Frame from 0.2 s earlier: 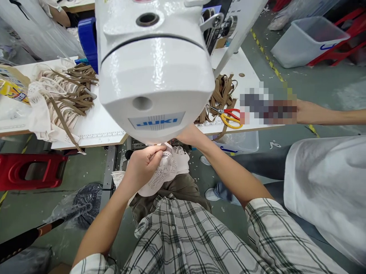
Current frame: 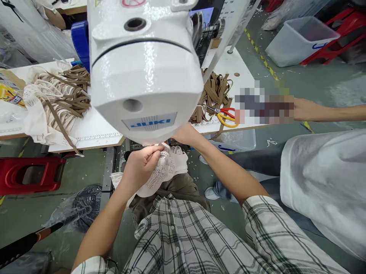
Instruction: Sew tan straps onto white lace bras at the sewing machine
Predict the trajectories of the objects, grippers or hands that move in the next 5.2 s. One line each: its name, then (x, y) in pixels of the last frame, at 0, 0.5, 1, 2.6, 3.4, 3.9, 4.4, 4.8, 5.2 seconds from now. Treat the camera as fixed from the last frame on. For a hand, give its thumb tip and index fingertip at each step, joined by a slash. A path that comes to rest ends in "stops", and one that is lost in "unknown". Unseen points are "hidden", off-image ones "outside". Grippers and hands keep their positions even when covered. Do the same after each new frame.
white lace bra: (162, 169) (165, 167) (163, 168) (158, 166) (159, 164) (160, 163) (159, 163) (158, 163) (160, 170)
left hand: (158, 152)/(163, 149) (157, 155)/(161, 151) (154, 156)/(158, 152) (150, 151)/(155, 147) (151, 151)/(155, 147) (149, 150)/(154, 147) (146, 150)/(152, 147) (146, 150)/(150, 147) (155, 161)/(146, 157)

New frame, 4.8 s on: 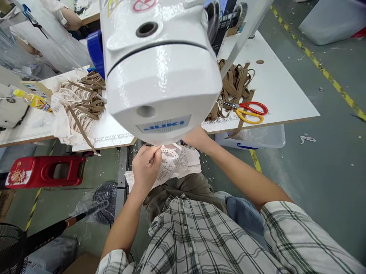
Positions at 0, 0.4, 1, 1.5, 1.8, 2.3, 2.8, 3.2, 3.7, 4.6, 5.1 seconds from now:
white lace bra: (170, 163) (173, 170) (166, 179) (180, 207) (174, 207) (170, 185) (175, 192) (180, 193) (186, 196) (195, 211) (187, 206)
tan strap: hidden hidden hidden hidden hidden hidden hidden hidden hidden (213, 183) (226, 168)
left hand: (158, 150)/(162, 147) (167, 161)/(158, 157) (158, 170)/(151, 183) (175, 192)/(180, 172) (169, 187)/(168, 166) (162, 166)/(155, 155) (199, 181)/(195, 188) (181, 179)/(177, 188) (193, 183)/(184, 191) (206, 196)/(196, 200) (192, 186)/(181, 193)
right hand: (170, 128)/(169, 129) (186, 149)/(183, 150) (182, 211)/(174, 204) (191, 177)/(179, 171) (188, 189)/(184, 184) (206, 177)/(204, 174) (228, 121)/(231, 114) (252, 88)/(245, 96) (204, 73)/(207, 77) (209, 198)/(204, 188) (235, 157)/(243, 149)

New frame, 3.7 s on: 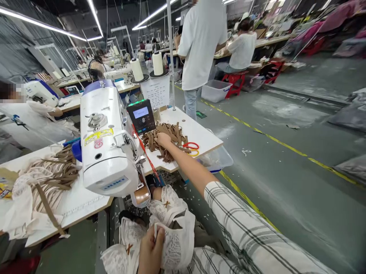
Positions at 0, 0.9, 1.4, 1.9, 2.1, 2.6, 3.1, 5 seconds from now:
white lace bra: (163, 245) (169, 257) (167, 259) (162, 254) (163, 250) (145, 263) (145, 260) (147, 222)
tan strap: hidden (177, 219) (184, 202) (166, 216) (163, 217) (162, 236) (161, 221) hidden
left hand: (164, 226)/(162, 241) (171, 233)/(171, 245) (166, 231)/(160, 245) (161, 231)/(160, 242) (163, 231)/(164, 240) (166, 237)/(158, 250) (158, 231)/(163, 228) (139, 203)/(144, 197)
right hand: (153, 138)/(157, 139) (175, 236)/(174, 228) (185, 190)/(189, 182) (170, 200)/(167, 214) (158, 226)/(158, 229) (157, 251)/(159, 251) (156, 218)/(160, 225) (140, 181)/(145, 180)

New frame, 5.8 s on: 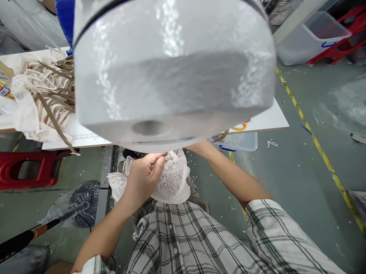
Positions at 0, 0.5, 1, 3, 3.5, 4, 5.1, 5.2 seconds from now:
white lace bra: (167, 179) (170, 175) (170, 174) (163, 168) (165, 166) (171, 166) (164, 164) (163, 164)
left hand: (162, 158)/(166, 153) (162, 160)/(165, 152) (159, 162)/(163, 155) (171, 168)/(169, 151) (170, 168)/(169, 151) (172, 168)/(171, 151) (148, 156)/(150, 156) (147, 157)/(148, 155)

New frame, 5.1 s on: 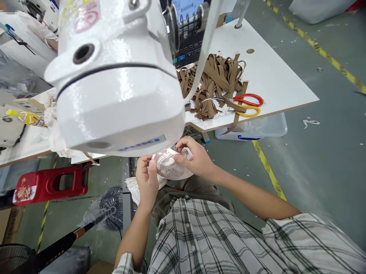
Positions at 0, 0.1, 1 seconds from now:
white lace bra: (168, 165) (167, 165) (198, 189)
left hand: (152, 160)/(155, 158) (151, 160)/(153, 158) (181, 169)/(198, 169)
right hand: (173, 156)/(177, 149) (173, 157)/(177, 149) (201, 182)/(196, 179)

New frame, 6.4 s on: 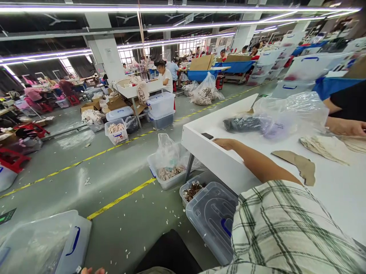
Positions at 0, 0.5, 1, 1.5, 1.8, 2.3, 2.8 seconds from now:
white power bank: hidden hidden (231, 155) (169, 164) (99, 250) (91, 254) (90, 257)
black USB cable: hidden hidden (91, 267) (86, 260) outside outside outside

